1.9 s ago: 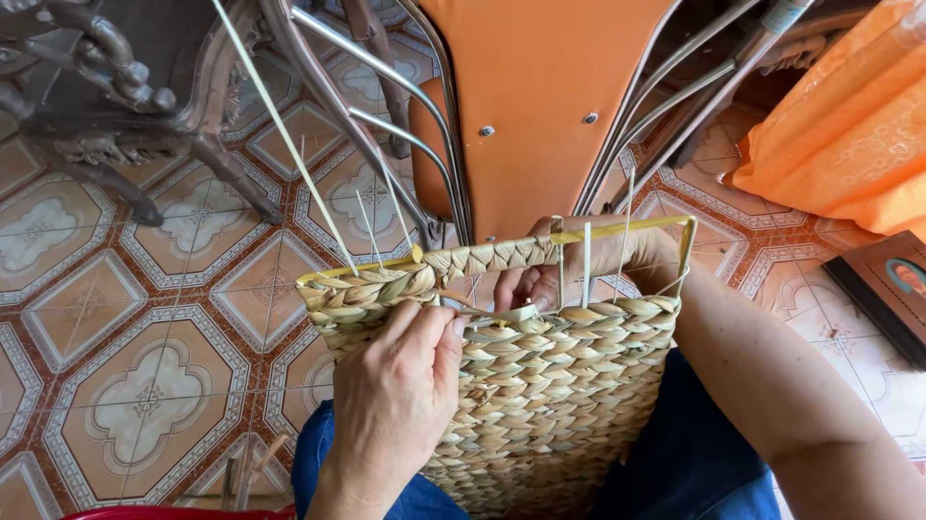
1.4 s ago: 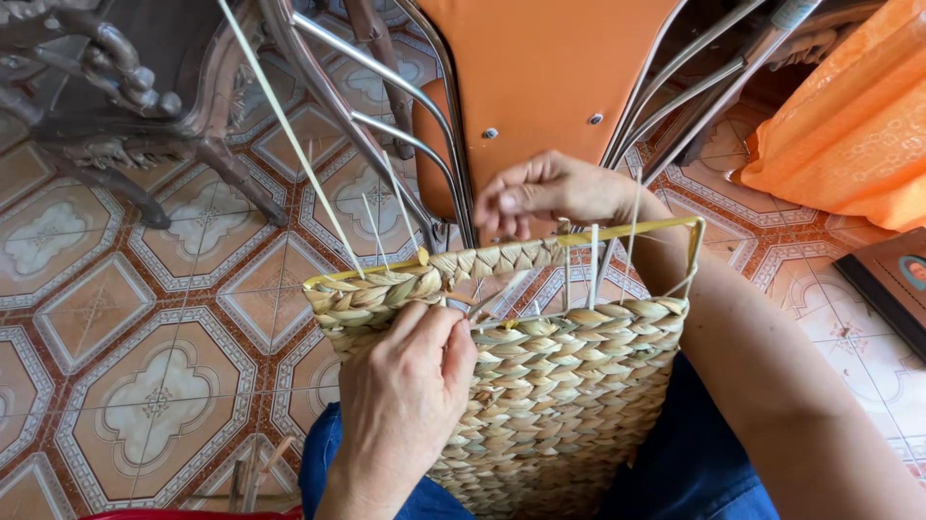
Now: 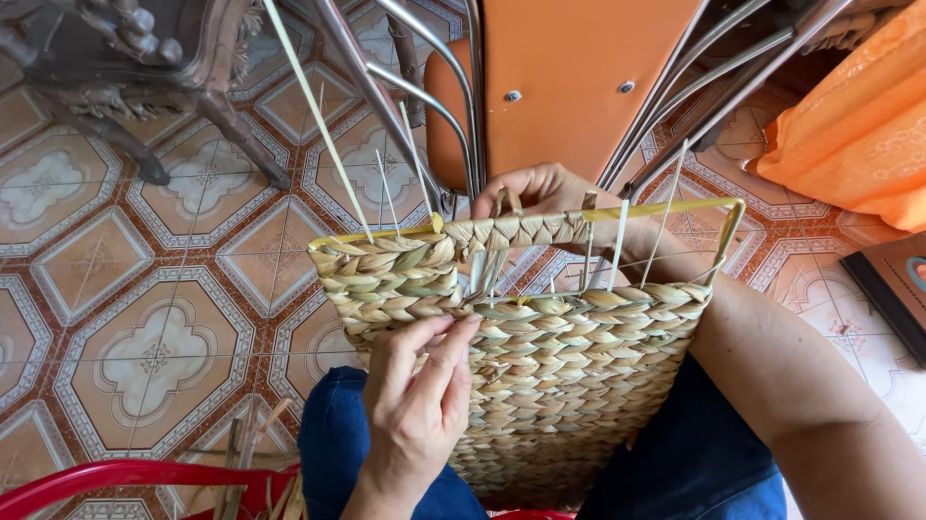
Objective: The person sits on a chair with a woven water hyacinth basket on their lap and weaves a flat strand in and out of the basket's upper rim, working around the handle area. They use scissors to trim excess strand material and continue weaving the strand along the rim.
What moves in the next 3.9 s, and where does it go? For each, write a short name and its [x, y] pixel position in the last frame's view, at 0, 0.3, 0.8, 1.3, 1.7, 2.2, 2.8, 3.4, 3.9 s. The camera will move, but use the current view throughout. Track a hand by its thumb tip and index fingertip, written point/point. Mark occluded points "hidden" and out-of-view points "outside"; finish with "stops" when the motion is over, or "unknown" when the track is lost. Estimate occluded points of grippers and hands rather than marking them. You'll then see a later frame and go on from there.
woven water hyacinth basket: [528, 361] [526, 362] [526, 368] [522, 363] [521, 359] [520, 365] [509, 369] stops
flat water hyacinth strand: [495, 260] [499, 271] [492, 277] [471, 313] [469, 304] [476, 295] [466, 381] [472, 328] [445, 348]
left hand: [462, 346]/[470, 316] [459, 343]/[470, 309] [474, 331]/[455, 319] [450, 358]/[430, 361] [401, 362]/[423, 363] [447, 335]/[442, 339] [443, 492]/[433, 500] [466, 360]/[473, 353] [419, 413]/[402, 427]
right hand: [501, 226]/[476, 230] [506, 274]/[477, 265] [488, 295]/[468, 292] [534, 162]/[514, 159] [838, 233]/[791, 256] [514, 293]/[510, 264] [497, 288]/[505, 277] [497, 299]/[498, 284] [496, 301]/[500, 290]

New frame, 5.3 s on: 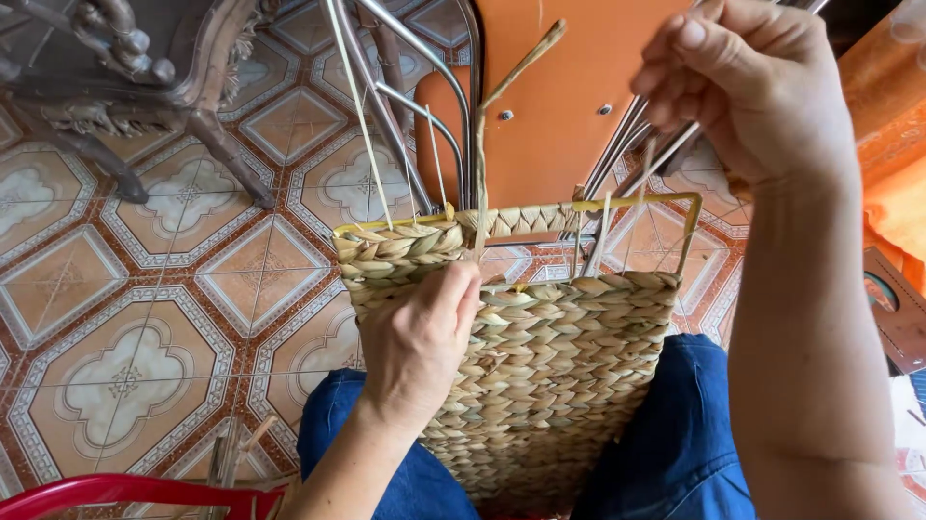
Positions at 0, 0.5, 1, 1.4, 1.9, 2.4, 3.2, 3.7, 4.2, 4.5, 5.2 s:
woven water hyacinth basket: [515, 355] [518, 347] [523, 339] [518, 340] [516, 342] [520, 335] [518, 343] [513, 339] [511, 352] [505, 356] [514, 355]
flat water hyacinth strand: [482, 152] [551, 228] [509, 186] [508, 239] [497, 203] [484, 200] [473, 267] [480, 288] [502, 325] [532, 383] [473, 172]
left hand: [477, 277]/[466, 278] [471, 300]/[477, 269] [457, 305]/[453, 291] [470, 310]/[473, 289] [478, 292]/[471, 282] [471, 305]/[472, 285] [477, 311]/[473, 293] [487, 329]/[472, 325] [481, 363]/[479, 346] [456, 313]/[464, 277] [480, 284]/[475, 276]
right hand: [672, 57]/[657, 63] [516, 244]/[492, 227] [514, 163]/[508, 179] [541, 155]/[550, 133] [522, 194]/[519, 174] [511, 240]/[488, 232] [486, 284]/[459, 268] [509, 245]/[490, 242] [497, 364]/[480, 312] [532, 418]/[517, 394] [559, 168]/[526, 112]

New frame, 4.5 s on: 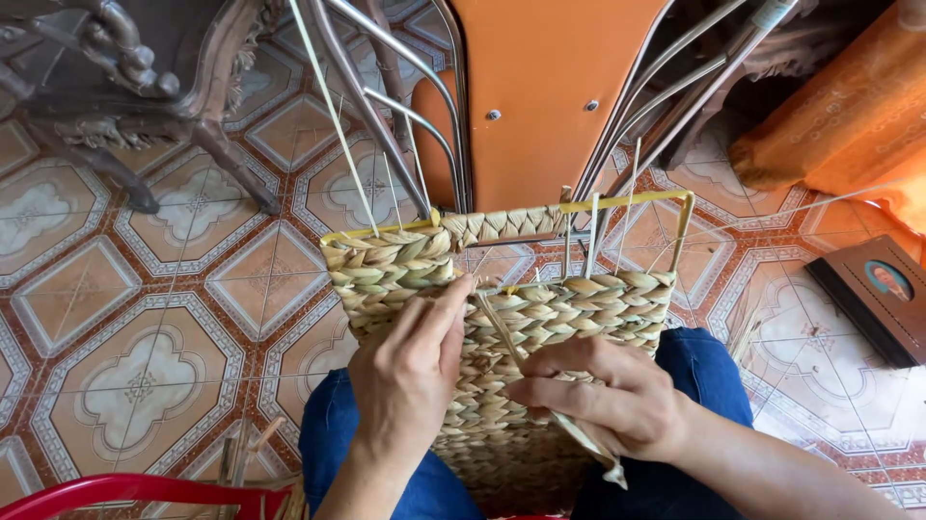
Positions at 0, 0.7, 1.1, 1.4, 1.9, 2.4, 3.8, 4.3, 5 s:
flat water hyacinth strand: [532, 378] [469, 172] [514, 174] [498, 212] [502, 180] [530, 182] [491, 265] [498, 277] [496, 266]
left hand: [457, 312]/[463, 276] [481, 282]/[475, 274] [485, 291]/[484, 269] [494, 289]/[492, 267] [477, 294]/[464, 290] [482, 281]/[479, 269] [491, 307]/[490, 290] [494, 314]/[487, 315] [478, 291]/[475, 276]
right hand: [534, 413]/[518, 389] [549, 165]/[516, 112] [684, 284]/[666, 272] [534, 254]/[517, 262] [497, 222]/[482, 230] [554, 146]/[574, 97] [498, 279]/[491, 272] [538, 221]/[513, 213] [639, 395]/[637, 376]

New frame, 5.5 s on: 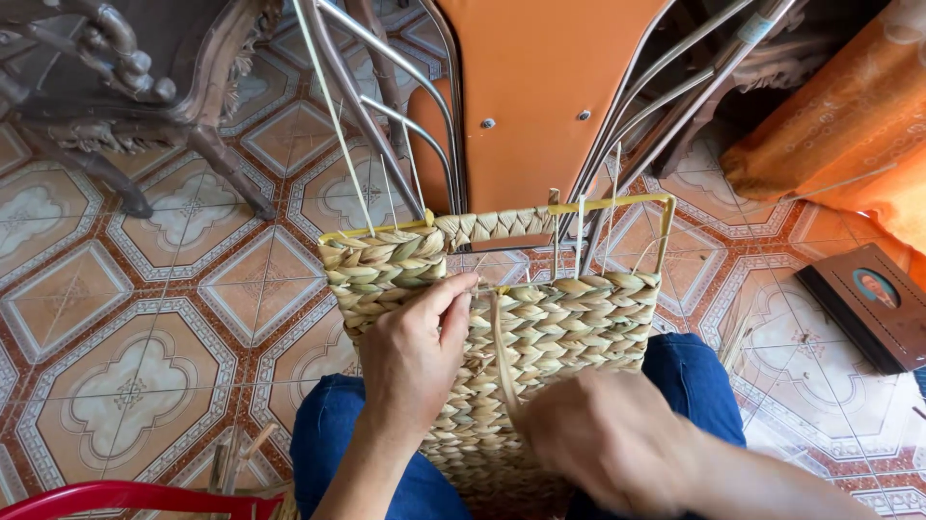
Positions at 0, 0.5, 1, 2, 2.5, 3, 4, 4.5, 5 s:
flat water hyacinth strand: [502, 354] [514, 229] [491, 210] [505, 205] [485, 261] [489, 271] [496, 300] [501, 310] [532, 314]
left hand: [465, 294]/[471, 275] [492, 303]/[488, 297] [478, 287]/[474, 277] [475, 285]/[470, 290] [476, 314]/[476, 299] [478, 324]/[485, 301] [509, 344]/[494, 344] [504, 343]/[488, 348] [471, 298]/[478, 277]
right hand: [540, 434]/[537, 420] [575, 135]/[581, 129] [698, 303]/[683, 314] [548, 167]/[554, 209] [509, 215]/[519, 224] [486, 264]/[475, 265] [632, 137]/[634, 137] [657, 416]/[665, 391] [549, 337]/[549, 320]

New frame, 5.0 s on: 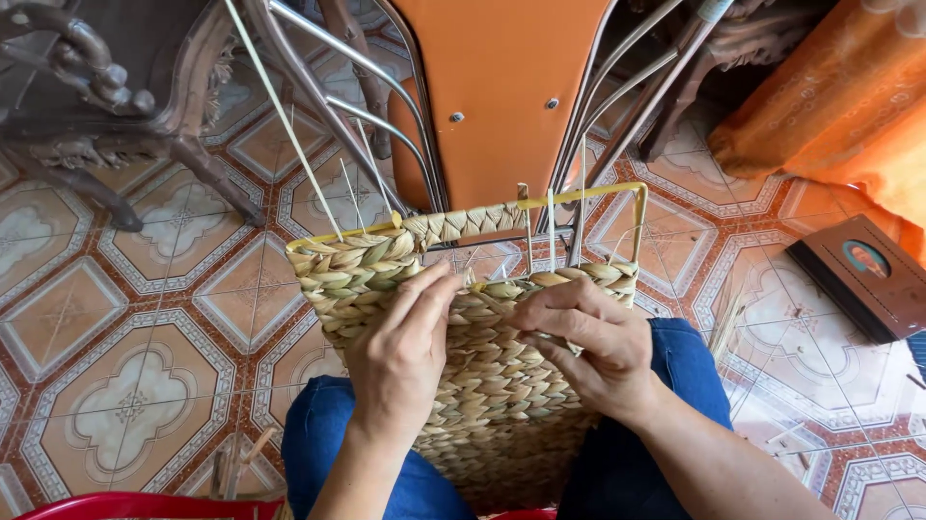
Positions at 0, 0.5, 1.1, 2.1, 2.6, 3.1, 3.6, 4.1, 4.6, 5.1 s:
flat water hyacinth strand: [506, 312] [547, 278] [524, 193] [493, 209] [474, 250] [491, 257] [485, 255] [486, 257] [484, 262] [478, 356]
left hand: [447, 298]/[452, 277] [450, 295]/[470, 277] [483, 264]/[474, 264] [475, 257]/[474, 281] [485, 283]/[479, 284] [492, 292]/[462, 273] [477, 282]/[472, 283] [467, 266]/[472, 285] [469, 265]/[467, 295] [475, 266]/[466, 282]
right hand: [525, 335]/[523, 318] [612, 290]/[599, 293] [833, 125]/[818, 132] [533, 178]/[532, 210] [498, 215]/[494, 225] [497, 270]/[484, 257] [483, 277]/[476, 271] [668, 115]/[662, 121] [487, 302]/[499, 290] [503, 431]/[496, 426]

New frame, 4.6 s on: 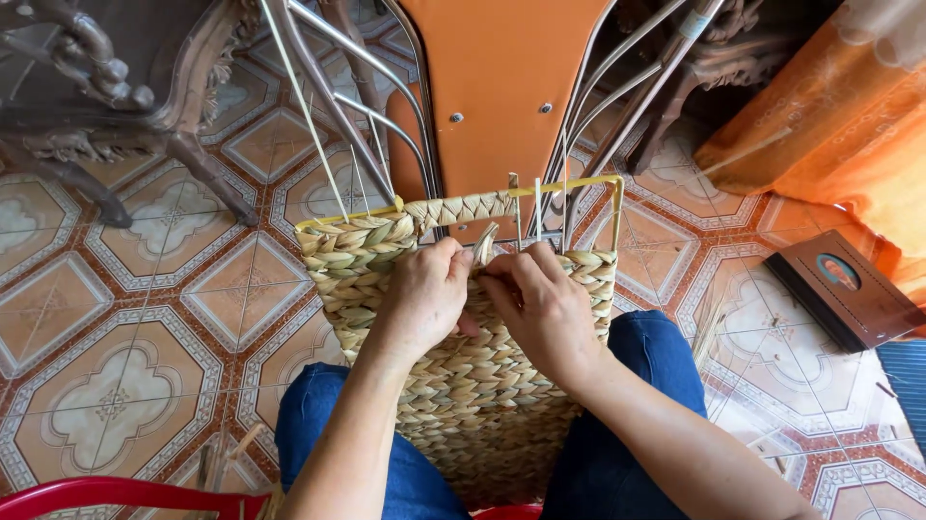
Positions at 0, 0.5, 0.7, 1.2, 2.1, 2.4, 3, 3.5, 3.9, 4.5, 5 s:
flat water hyacinth strand: [483, 246] [479, 326] [495, 294] [529, 229] [490, 229] [491, 176] [477, 233] [491, 238] [493, 243] [490, 246] [498, 244]
left hand: [470, 248]/[466, 277] [475, 249]/[466, 266] [472, 254]/[472, 268] [477, 261]/[479, 251] [482, 246]/[477, 256] [484, 249]/[484, 264] [479, 263]/[478, 257] [492, 269]/[468, 254] [494, 271]/[471, 255] [488, 269]/[479, 259] [483, 244]/[483, 265]
right hand: [486, 282]/[498, 270] [500, 394]/[495, 388] [518, 318]/[476, 298] [492, 228]/[480, 211] [502, 245]/[476, 232] [492, 180]/[493, 193] [498, 199]/[497, 188] [497, 245]/[486, 241] [496, 268]/[485, 256] [492, 254]/[479, 262] [680, 246]/[672, 263]

